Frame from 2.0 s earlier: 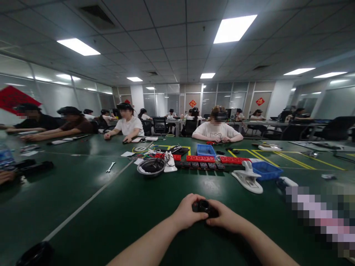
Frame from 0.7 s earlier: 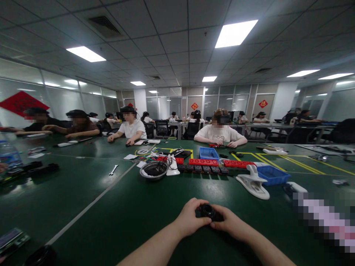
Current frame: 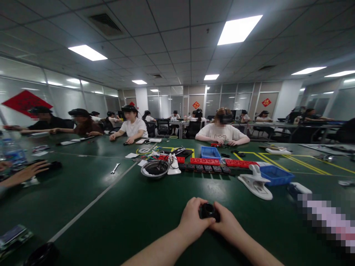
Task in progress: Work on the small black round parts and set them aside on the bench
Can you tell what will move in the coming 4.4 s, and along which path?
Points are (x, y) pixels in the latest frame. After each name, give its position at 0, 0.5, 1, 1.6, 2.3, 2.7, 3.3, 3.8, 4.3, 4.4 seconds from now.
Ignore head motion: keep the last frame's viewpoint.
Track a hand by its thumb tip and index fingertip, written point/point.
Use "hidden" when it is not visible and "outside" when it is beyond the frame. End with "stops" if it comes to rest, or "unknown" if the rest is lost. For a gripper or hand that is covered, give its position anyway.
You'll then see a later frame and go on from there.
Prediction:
left hand: (212, 222)/(207, 205) (211, 221)/(209, 205) (212, 223)/(211, 201) (214, 225)/(211, 207) (213, 227)/(213, 209) (215, 230)/(214, 211) (211, 219)/(210, 204) (214, 227)/(215, 208) (213, 227)/(212, 208) (213, 224)/(209, 206)
right hand: (210, 222)/(213, 216) (209, 225)/(204, 203) (213, 224)/(204, 211) (210, 225)/(210, 214) (217, 230)/(207, 215) (216, 233)/(208, 217) (208, 221)/(207, 207) (217, 231)/(206, 216) (212, 231)/(209, 214) (209, 227)/(210, 215)

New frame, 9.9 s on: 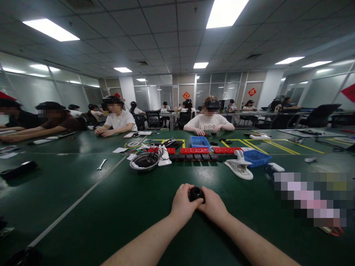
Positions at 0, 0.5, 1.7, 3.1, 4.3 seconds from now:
right hand: (198, 202)/(200, 197) (203, 210)/(195, 199) (201, 213)/(194, 192) (198, 207)/(195, 193) (199, 205)/(201, 198)

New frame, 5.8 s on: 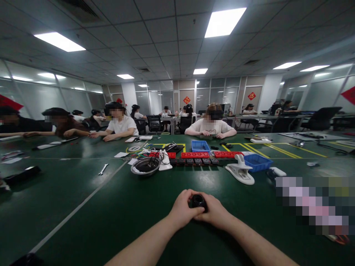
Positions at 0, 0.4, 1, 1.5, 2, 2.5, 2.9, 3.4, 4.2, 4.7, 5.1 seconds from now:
left hand: (201, 211)/(199, 197) (203, 215)/(201, 199) (203, 213)/(202, 197) (202, 211)/(201, 197) (208, 215)/(203, 200) (204, 210)/(199, 198) (202, 211)/(201, 198) (205, 214)/(202, 199) (203, 211)/(201, 198) (205, 215)/(202, 200) (205, 214)/(201, 199)
right hand: (197, 216)/(196, 199) (207, 216)/(198, 208) (201, 216)/(197, 202) (202, 218)/(196, 204) (207, 218)/(198, 208) (198, 214)/(202, 205) (203, 219)/(194, 200) (205, 216)/(199, 208) (202, 218)/(195, 203) (206, 217)/(198, 208) (200, 217)/(199, 205)

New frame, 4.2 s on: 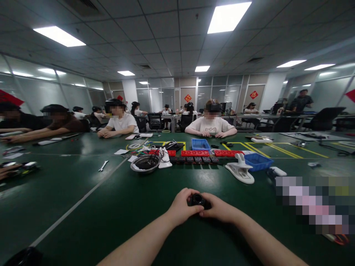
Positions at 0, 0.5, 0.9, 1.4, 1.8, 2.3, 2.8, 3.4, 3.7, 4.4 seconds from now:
left hand: (202, 209)/(200, 196) (204, 213)/(202, 198) (204, 212)/(200, 197) (203, 210)/(201, 196) (204, 213)/(202, 197) (202, 207)/(197, 195) (205, 213)/(202, 199) (206, 216)/(203, 200) (203, 209)/(198, 196) (206, 215)/(202, 199)
right hand: (201, 216)/(194, 201) (204, 215)/(197, 206) (199, 215)/(198, 203) (201, 216)/(195, 202) (204, 215)/(196, 206) (197, 210)/(201, 203) (204, 216)/(195, 205) (205, 217)/(198, 207) (198, 212)/(201, 203) (205, 217)/(196, 207)

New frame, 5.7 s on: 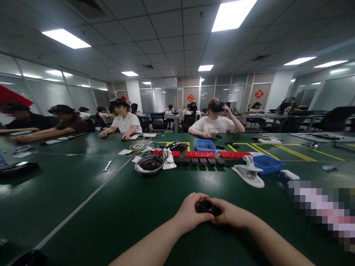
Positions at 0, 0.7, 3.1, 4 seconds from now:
right hand: (213, 224)/(200, 206) (212, 224)/(203, 207) (213, 225)/(202, 211) (204, 218)/(206, 209)

